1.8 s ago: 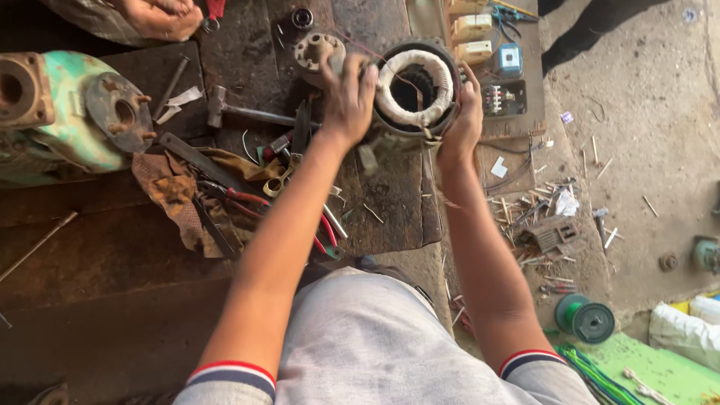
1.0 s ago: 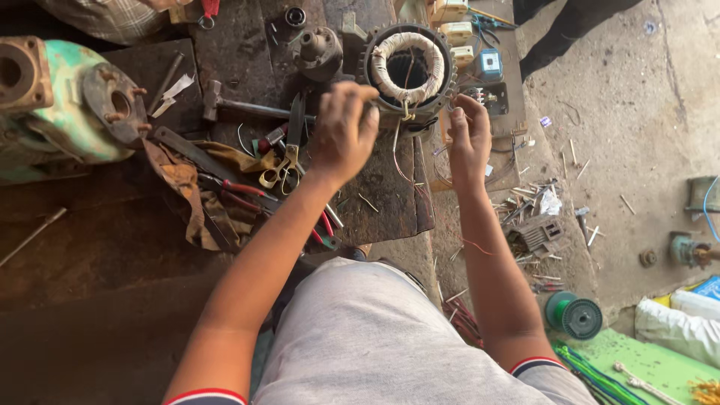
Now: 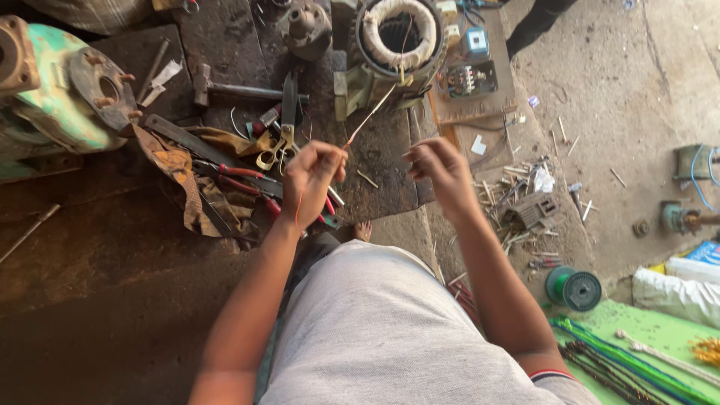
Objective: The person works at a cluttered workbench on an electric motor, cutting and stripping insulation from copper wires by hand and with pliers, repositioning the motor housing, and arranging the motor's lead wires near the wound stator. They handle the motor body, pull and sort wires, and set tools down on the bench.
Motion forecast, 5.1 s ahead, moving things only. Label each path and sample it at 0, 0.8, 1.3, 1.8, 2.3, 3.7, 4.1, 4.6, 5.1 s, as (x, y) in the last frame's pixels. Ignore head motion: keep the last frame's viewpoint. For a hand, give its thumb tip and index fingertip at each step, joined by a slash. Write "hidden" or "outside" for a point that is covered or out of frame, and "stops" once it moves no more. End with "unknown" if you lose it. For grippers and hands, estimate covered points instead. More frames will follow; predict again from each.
red-handled combination pliers: (327, 207) (327, 207) (307, 195) (314, 197) (364, 218) (364, 175) (358, 173) (383, 207) (408, 194)
left hand: (338, 156)/(344, 161) (253, 236)/(248, 226) (268, 243)/(268, 235) (268, 222)/(271, 217) (337, 192)/(344, 183) (339, 170)/(338, 168) (341, 188)/(344, 183) (397, 67)/(412, 48) (345, 140)/(336, 143)
right hand: (420, 150)/(412, 150) (369, 204)/(382, 191) (325, 220)/(330, 203) (329, 201)/(333, 195) (370, 237)/(369, 215) (365, 190)/(365, 187) (363, 198)/(364, 181) (378, 226)/(381, 208) (397, 221)/(392, 211)

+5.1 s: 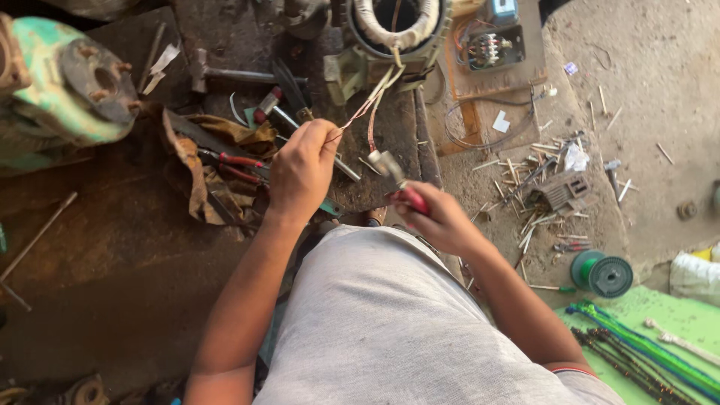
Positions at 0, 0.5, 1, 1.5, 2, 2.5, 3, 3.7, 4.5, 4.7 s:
red-handled combination pliers: (403, 188) (356, 159) (354, 155) (361, 153) (359, 174) (370, 191) (371, 158) (344, 142) (363, 168) (363, 168)
thin copper wire offcuts: (341, 129) (329, 139) (336, 142) (327, 125) (324, 125) (321, 124) (319, 124) hidden hidden hidden
left hand: (340, 129)/(331, 133) (330, 139)/(323, 139) (332, 143)/(324, 144) (322, 133)/(328, 137) (316, 97)/(320, 93) (351, 27)/(345, 31) (318, 131)/(326, 144) (280, 146)/(280, 151) (257, 185)/(266, 190) (250, 195)/(267, 195)
right hand: (398, 211)/(395, 200) (353, 179)/(346, 156) (344, 166)/(348, 182) (353, 166)/(357, 172) (364, 197)/(359, 187) (370, 212)/(368, 192) (373, 179)/(368, 158) (344, 166)/(351, 148) (255, 196)/(235, 174) (263, 204)/(250, 185)

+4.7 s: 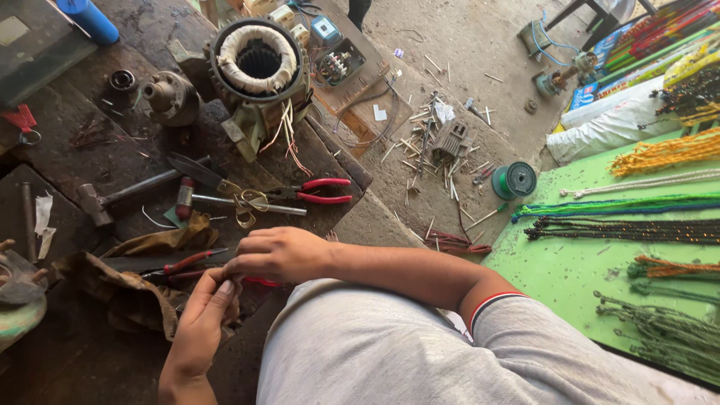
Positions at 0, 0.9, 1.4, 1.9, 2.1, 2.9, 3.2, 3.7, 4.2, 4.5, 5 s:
brown cloth rag: (141, 281) (141, 281) (141, 281) (141, 281) (141, 281) (141, 281) (141, 281) (141, 281) (141, 281) (151, 289) (103, 309)
red-handled long-nose pliers: (180, 269) (180, 269) (180, 269) (180, 269) (180, 269) (180, 269) (180, 269) (180, 269) (180, 269) (211, 262) (175, 309)
red-handled screwdriver: (259, 280) (259, 280) (259, 280) (259, 280) (259, 280) (259, 280) (259, 280) (259, 280) (259, 280) (259, 280) (255, 303)
dark saw blade with green tip: (169, 262) (169, 262) (169, 262) (169, 262) (169, 262) (169, 262) (169, 262) (169, 262) (169, 262) (230, 257) (193, 288)
thin copper wire offcuts: hidden (225, 275) (240, 276) (238, 268) (231, 275) (251, 271) (262, 253) (182, 216) (94, 162) stops
left hand: (228, 281)/(243, 272) (223, 274)/(221, 276) (244, 270)/(237, 272) (229, 259)/(225, 264) (238, 262)/(231, 267) (253, 258)/(245, 262) (263, 252)/(251, 247) (195, 204)/(200, 215) (169, 177)/(143, 173) (249, 249)/(208, 230) (173, 310)/(162, 293)
right hand: (248, 280)/(227, 270) (253, 293)/(234, 280) (253, 268)/(245, 251) (257, 250)/(251, 247) (261, 270)/(244, 261) (268, 257)/(259, 250) (288, 235)/(292, 249) (322, 258)/(315, 248) (342, 264)/(339, 255) (332, 268)/(329, 256) (355, 230)/(357, 218)

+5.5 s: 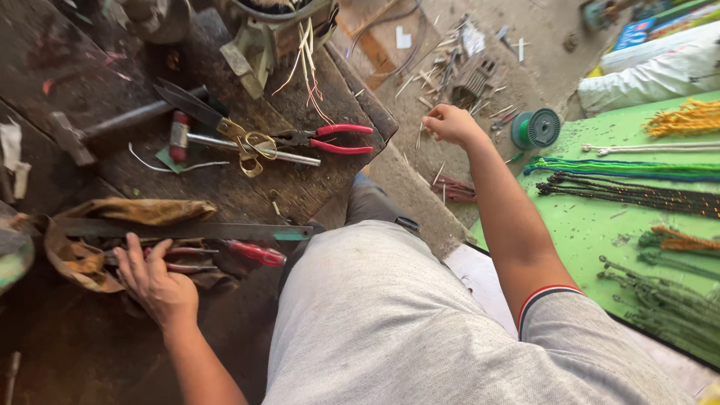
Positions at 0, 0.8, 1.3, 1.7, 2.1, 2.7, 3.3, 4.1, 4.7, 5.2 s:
brown cloth rag: (112, 242) hidden hidden (146, 248) stops
dark saw blade with green tip: (186, 231) hidden hidden (201, 234) stops
two-wire test cable with cream plug: (399, 68) (399, 68) (385, 42) (486, 107) (485, 71) (388, 198) (357, 214) (279, 182) (206, 208) (268, 177)
right hand: (418, 114)/(425, 115) (366, 65)/(377, 45) (373, 44)/(373, 42) (542, 29)/(523, 26) (567, 219)/(539, 197) (598, 140)/(603, 129) (546, 87)/(539, 84) (440, 154)/(415, 145) (367, 210)/(344, 208) (499, 171)/(468, 155)

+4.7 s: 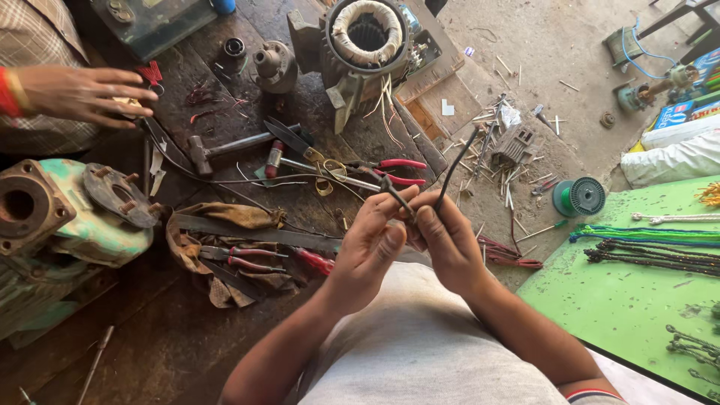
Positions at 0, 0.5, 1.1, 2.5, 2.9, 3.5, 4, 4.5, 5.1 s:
two-wire test cable with cream plug: (287, 208) (343, 184) (346, 178) (333, 163) (328, 173) (325, 159) (316, 150) (313, 149) (312, 144)
left hand: (401, 230)/(417, 194) (279, 223)/(307, 210) (252, 321)/(240, 273) (280, 243)/(279, 230) (277, 239)/(279, 226) (272, 237)/(263, 230) (287, 219)/(282, 209) (292, 218)/(286, 209) (299, 217)/(292, 208)
right hand: (426, 210)/(405, 210) (545, 182)/(516, 171) (706, 130)/(698, 152) (549, 102)/(540, 92) (543, 125)/(530, 117) (512, 134)/(501, 114) (510, 124)/(503, 108) (508, 124)/(502, 111) (508, 128)/(500, 115)

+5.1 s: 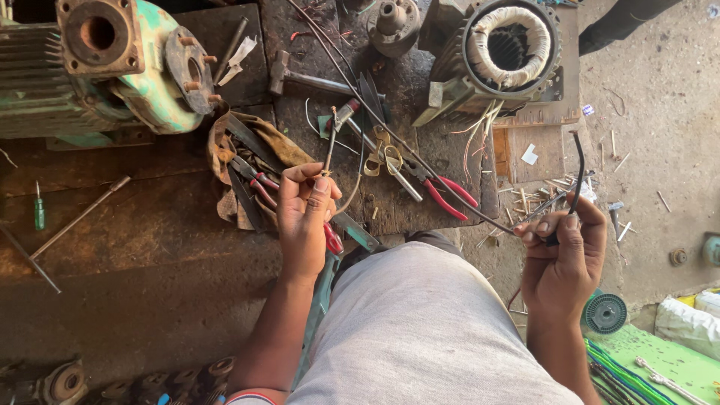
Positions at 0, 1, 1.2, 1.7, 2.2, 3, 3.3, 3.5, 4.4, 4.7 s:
two-wire test cable with cream plug: (377, 124) (375, 133) (375, 134) (378, 134) (376, 135) (378, 135) (379, 135) (379, 133) (405, 119) (411, 124)
left hand: (323, 183)/(323, 171) (395, 167)/(398, 161) (404, 164)/(407, 159) (409, 162)/(411, 159) (402, 163)/(404, 159) (392, 157)/(396, 150) (400, 159)/(403, 152) (391, 154)/(395, 147) (412, 67)/(408, 66) (415, 73)/(409, 72)
right hand: (570, 222)/(572, 205) (509, 207)/(507, 186) (504, 205)/(501, 184) (508, 206)/(508, 184) (497, 205)/(492, 185) (495, 206)/(490, 187) (495, 206)/(491, 186) (503, 206)/(499, 186) (549, 142)/(549, 124) (538, 147)/(539, 130)

